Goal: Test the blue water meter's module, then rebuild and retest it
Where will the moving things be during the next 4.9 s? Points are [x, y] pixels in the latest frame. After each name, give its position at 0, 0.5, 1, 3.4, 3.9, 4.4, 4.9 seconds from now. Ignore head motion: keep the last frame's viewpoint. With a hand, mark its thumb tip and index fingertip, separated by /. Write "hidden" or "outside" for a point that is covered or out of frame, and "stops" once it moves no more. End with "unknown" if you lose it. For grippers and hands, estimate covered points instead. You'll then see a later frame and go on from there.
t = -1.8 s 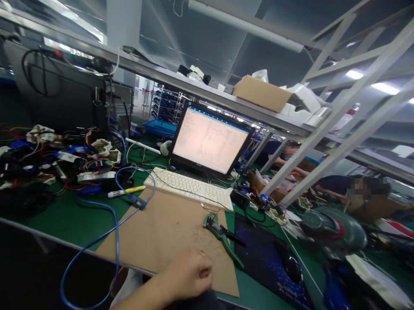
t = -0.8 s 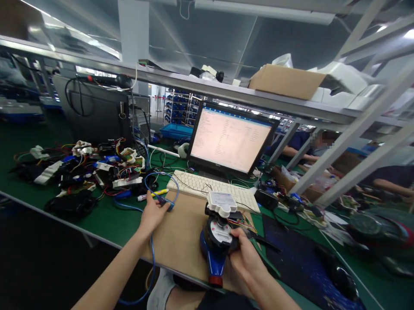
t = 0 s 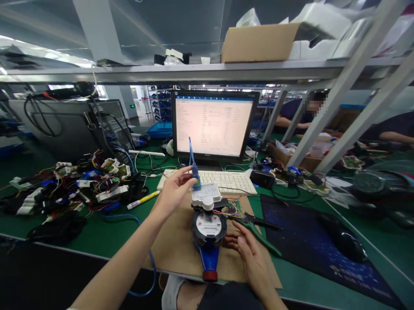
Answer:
black computer mouse: [346, 241] [346, 241] [346, 241] [332, 227] stops
right hand: [238, 237]/[233, 223] [240, 237]/[233, 223] [241, 236]/[234, 223] [325, 227]/[326, 217] stops

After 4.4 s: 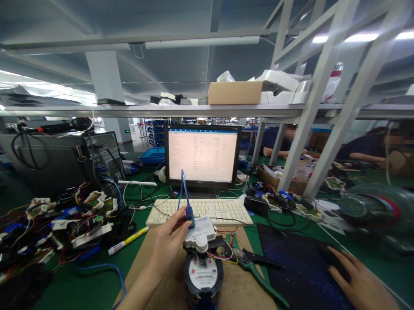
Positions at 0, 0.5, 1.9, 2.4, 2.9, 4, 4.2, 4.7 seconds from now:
blue water meter: [203, 277] [203, 277] [203, 277] [202, 288] [171, 305] [158, 277] [154, 274] [146, 263]
blue cable with test probe: [190, 214] [190, 215] [142, 227] [114, 258] stops
green wire stripper: [252, 263] [252, 263] [252, 263] [252, 263] [252, 263] [229, 284] [252, 265] [254, 258]
white electronic module with black bracket and battery: [200, 233] [200, 233] [200, 233] [199, 234] [194, 247] [196, 307] stops
black computer mouse: [335, 263] [335, 263] [352, 288] stops
left hand: [188, 224]/[187, 208] [188, 224]/[187, 209] [150, 229]/[144, 216] [157, 274]/[153, 257] [157, 281]/[172, 277] [165, 292]/[151, 245] [161, 286]/[147, 245] [154, 275]/[139, 243]
right hand: [330, 262]/[328, 248] [331, 261]/[329, 248] [274, 277]/[265, 255] [205, 262]/[208, 261] unknown

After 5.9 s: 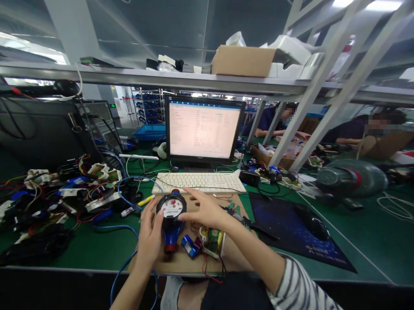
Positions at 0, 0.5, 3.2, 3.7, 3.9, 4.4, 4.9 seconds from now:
blue water meter: [171, 217] [172, 218] hidden hidden hidden [200, 225] [204, 233]
white electronic module with black bracket and battery: [210, 239] [221, 221] hidden hidden hidden hidden hidden
white electronic module with black bracket and battery: hidden hidden hidden [293, 173] [318, 160] [257, 170] [210, 200]
left hand: [161, 211]/[159, 201] [214, 250]/[197, 216] unknown
right hand: [181, 219]/[185, 188] [230, 185]/[223, 183] unknown

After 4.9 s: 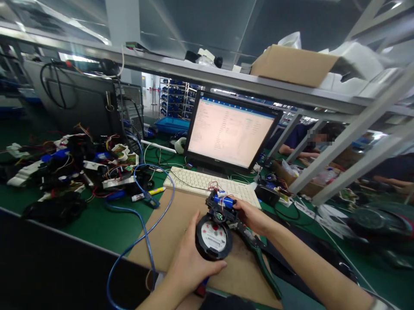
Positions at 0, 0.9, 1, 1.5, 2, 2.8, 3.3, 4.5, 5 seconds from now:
blue water meter: [213, 241] [213, 241] [213, 241] [214, 242] [209, 247] [211, 244] [212, 247] stops
green wire stripper: [254, 245] [254, 245] [254, 245] [254, 245] [254, 245] [257, 244] [268, 229] [225, 180] [246, 186]
white electronic module with black bracket and battery: [223, 208] [220, 207] [220, 207] [218, 211] stops
left hand: [218, 262]/[195, 212] [220, 263]/[194, 212] [220, 263]/[194, 212] [222, 266]/[192, 211] [221, 226]/[205, 191] [219, 227]/[212, 199] [218, 227]/[214, 202] [221, 229]/[209, 200] [221, 228]/[209, 199]
right hand: [232, 207]/[221, 200] [228, 206]/[226, 206] [228, 206]/[226, 206] [225, 204]/[220, 207] [223, 204]/[219, 209] [265, 262]/[260, 235] [266, 237]/[268, 229] [224, 194]/[226, 198] [247, 198]/[248, 203]

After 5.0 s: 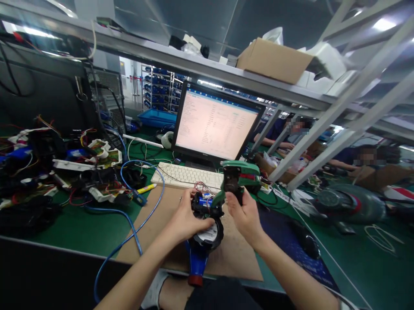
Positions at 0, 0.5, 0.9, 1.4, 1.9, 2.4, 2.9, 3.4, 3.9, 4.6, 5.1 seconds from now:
green wire stripper: [234, 179] [264, 183] [259, 233] [255, 229] stops
white electronic module with black bracket and battery: [206, 205] [208, 205] [211, 204] [211, 204] [226, 195] [207, 196] [210, 200] stops
left hand: [211, 220]/[199, 194] [210, 219]/[197, 194] [211, 217]/[196, 191] [208, 216]/[193, 190] [218, 217]/[201, 176] [204, 198]/[200, 181] [211, 209]/[206, 188] [208, 208]/[201, 188] stops
right hand: [235, 190]/[235, 194] [259, 194]/[256, 198] [240, 217]/[241, 210] [222, 214]/[234, 187] [239, 182]/[219, 202] [227, 192]/[227, 183] [210, 216]/[212, 203] stops

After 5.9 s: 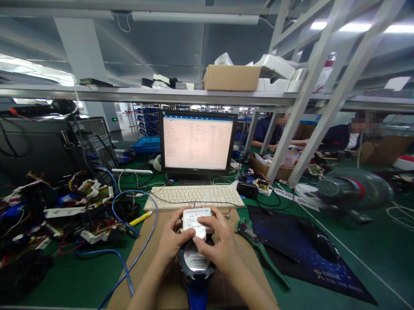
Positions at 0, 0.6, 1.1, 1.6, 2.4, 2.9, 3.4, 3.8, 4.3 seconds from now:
blue cable with test probe: [131, 230] [131, 230] [131, 230] [131, 230] [131, 230] [131, 230] [131, 230] [128, 227] [153, 218]
left hand: [195, 231]/[189, 209] [194, 230]/[190, 209] [195, 229]/[189, 208] [195, 230]/[190, 208] [195, 229]/[190, 208] [175, 227]/[172, 212] [124, 255]/[119, 260] [140, 226]/[134, 237] [152, 221]/[150, 207]
right hand: [198, 239]/[199, 223] [198, 238]/[199, 223] [198, 239]/[198, 223] [198, 238]/[198, 222] [198, 239]/[198, 223] [199, 238]/[200, 212] stops

